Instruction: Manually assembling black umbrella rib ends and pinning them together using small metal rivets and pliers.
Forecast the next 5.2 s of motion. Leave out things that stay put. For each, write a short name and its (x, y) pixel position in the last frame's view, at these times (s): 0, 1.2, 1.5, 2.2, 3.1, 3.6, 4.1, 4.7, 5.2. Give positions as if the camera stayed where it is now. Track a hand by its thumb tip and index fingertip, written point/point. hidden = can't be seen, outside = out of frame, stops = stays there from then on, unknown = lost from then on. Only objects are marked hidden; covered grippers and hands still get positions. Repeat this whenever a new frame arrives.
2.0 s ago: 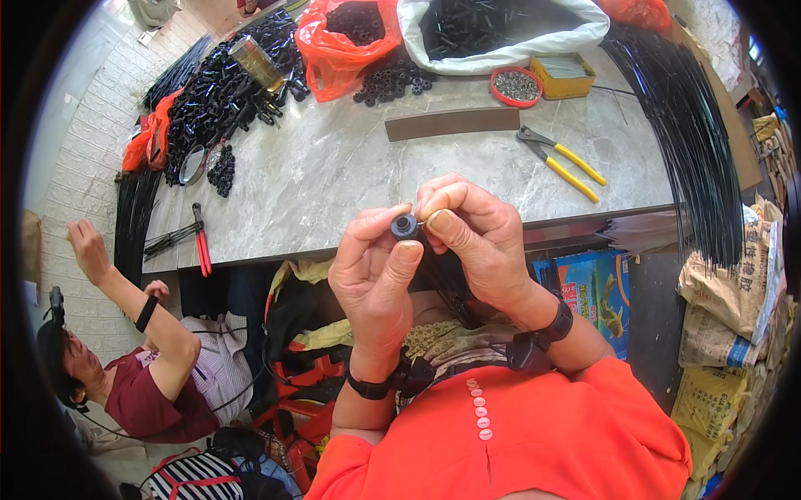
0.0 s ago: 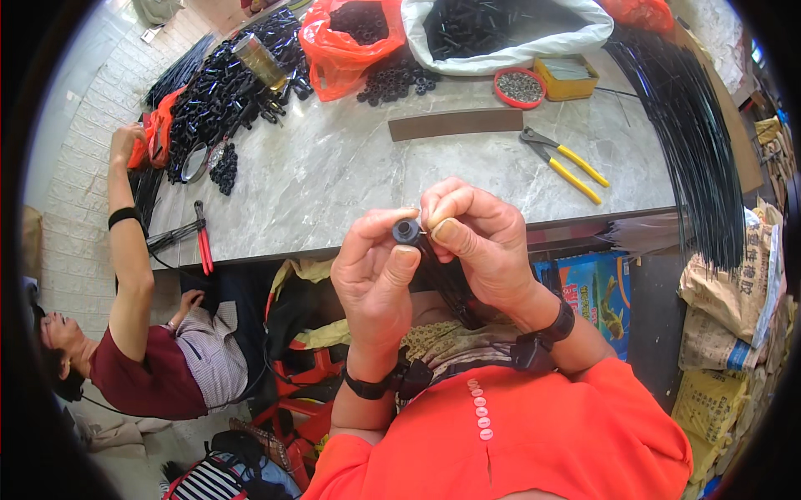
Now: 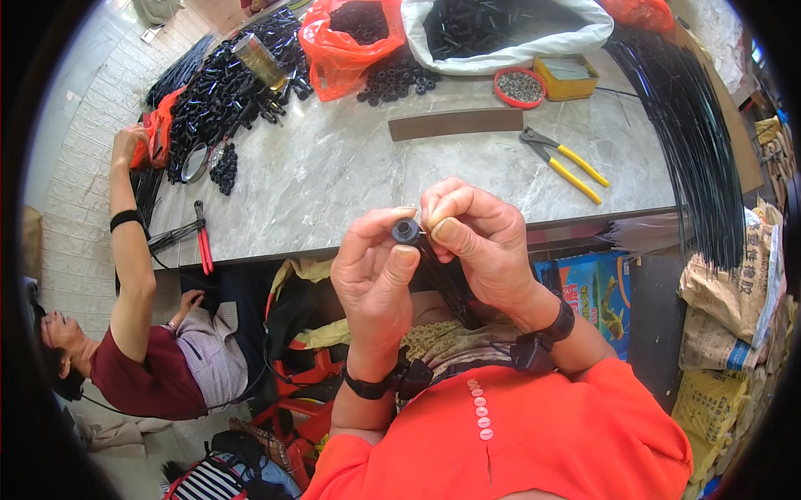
black umbrella rib frame: (439, 272) (439, 273) (439, 273) (436, 281) (406, 249) (399, 247) (404, 237) (407, 258) (416, 258)
yellow-handled pliers: (558, 160) (558, 160) (558, 160) (558, 160) (556, 153) (516, 226) (482, 264) (491, 260) (495, 266)
left hand: (412, 253)/(400, 211) (411, 250)/(395, 212) (412, 251)/(395, 213) (412, 264)/(403, 226) (375, 230)/(394, 199) (367, 224)/(405, 197) (387, 228)/(413, 209) (368, 231)/(415, 203) (383, 229)/(429, 210)
right hand: (439, 230)/(434, 226) (436, 229)/(429, 228) (434, 232)/(429, 228) (424, 245)/(416, 202) (568, 174)/(583, 155) (543, 247)/(525, 252) (505, 303)/(507, 292) (519, 291)/(502, 281) (525, 294)/(489, 267)

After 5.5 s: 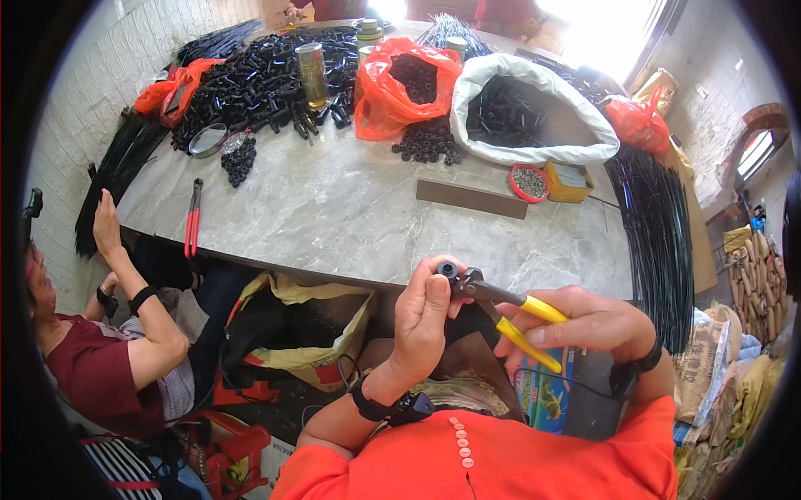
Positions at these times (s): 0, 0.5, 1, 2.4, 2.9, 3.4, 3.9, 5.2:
black umbrella rib frame: (448, 285) (451, 278) (446, 277) (440, 275) (454, 271) (444, 261) (418, 303) (434, 320)
yellow-handled pliers: (513, 312) (516, 317) (514, 314) (505, 314) (529, 311) (532, 303) (563, 254) (571, 249)
left hand: (437, 275)/(463, 268) (446, 278)/(464, 273) (437, 270)/(459, 270) (427, 268)/(448, 264) (447, 268)/(462, 266) (439, 266)/(456, 259) (447, 319)/(441, 321) (378, 306)/(383, 285)
right hand: (531, 335)/(498, 316) (521, 334)/(510, 332) (527, 329)/(514, 321) (506, 332)/(507, 329) (525, 329)/(528, 328) (521, 320)/(525, 325) (552, 260)/(567, 252) (534, 345)/(530, 344)

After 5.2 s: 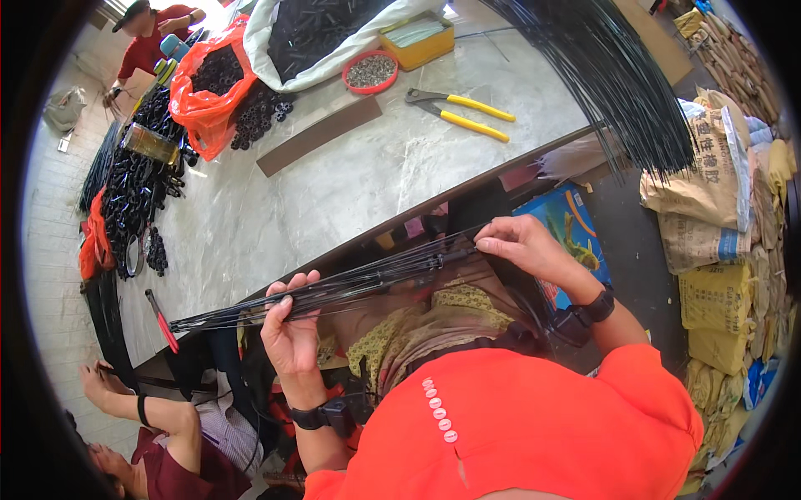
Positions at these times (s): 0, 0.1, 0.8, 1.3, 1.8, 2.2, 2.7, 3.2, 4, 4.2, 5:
black umbrella rib frame: (344, 285) (344, 284) (329, 287) (355, 263) (372, 268) (482, 207) (442, 219) (412, 210) (402, 251) (410, 260) (422, 269)
left hand: (288, 305)/(280, 283) (290, 302)/(281, 281) (295, 305)/(288, 294) (323, 280)/(331, 254) (355, 284)/(363, 252) (427, 356)/(440, 339) (417, 227)/(426, 201) (396, 221)/(406, 201) (354, 231)/(360, 227) (355, 233)/(358, 227) (360, 252)/(408, 233)
right hand: (484, 242)/(483, 240) (486, 237)/(484, 235) (496, 213)/(498, 225) (537, 166)/(528, 157) (526, 167)/(524, 181) (608, 98)/(584, 110) (412, 79)/(445, 108) (345, 132)/(378, 126) (323, 129)/(352, 139) (328, 124)/(354, 139) (341, 121)/(359, 137)

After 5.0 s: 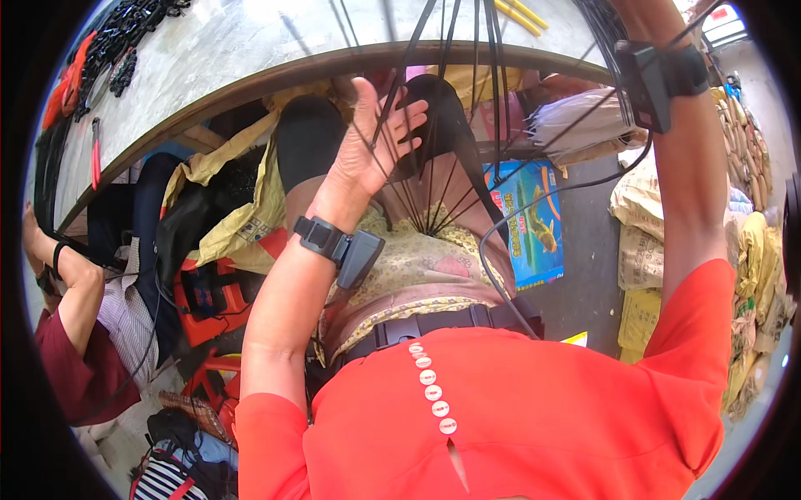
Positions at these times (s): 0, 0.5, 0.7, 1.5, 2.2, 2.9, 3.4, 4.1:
black umbrella rib frame: (444, 87) (453, 82) (462, 78) (517, 78) (514, 111) (487, 83) (529, 170) (505, 211)
left hand: (358, 83)/(410, 97) (348, 136)/(419, 129) (396, 162)/(434, 138) (478, 194)/(479, 177) (459, 166)/(446, 175) (466, 161)/(454, 189) (462, 184)/(454, 176) (425, 146)/(426, 135)
right hand: outside outside outside outside (627, 29)/(639, 21) (579, 61)/(588, 33) (535, 186)/(553, 161) (519, 244)/(531, 253)

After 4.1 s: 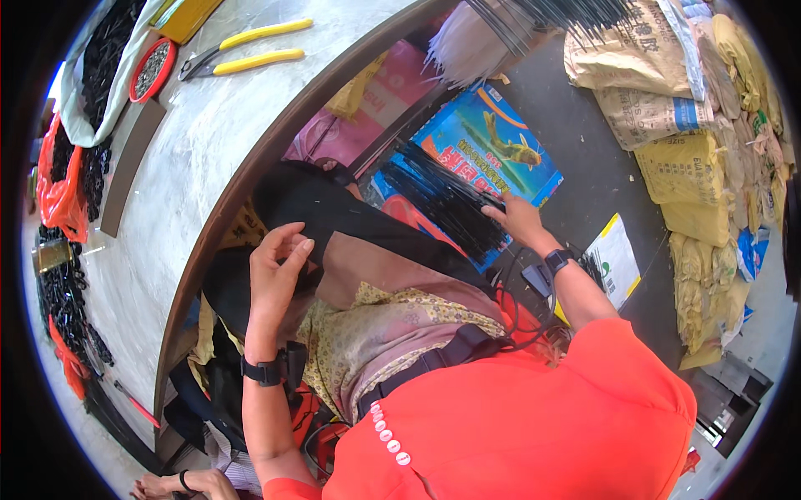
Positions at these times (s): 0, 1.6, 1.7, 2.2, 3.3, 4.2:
black umbrella rib frame: (453, 185) (474, 196) stops
left hand: (310, 244)/(306, 227) (163, 200)/(156, 197) (164, 200)/(156, 197) (165, 202)/(156, 199) (167, 213)/(159, 204) (161, 214)/(153, 204)
right hand: (485, 210)/(505, 205) (472, 252)/(473, 259) (471, 252)/(472, 260) (471, 257)/(471, 264) (482, 264)/(480, 271) (478, 269)/(477, 275)

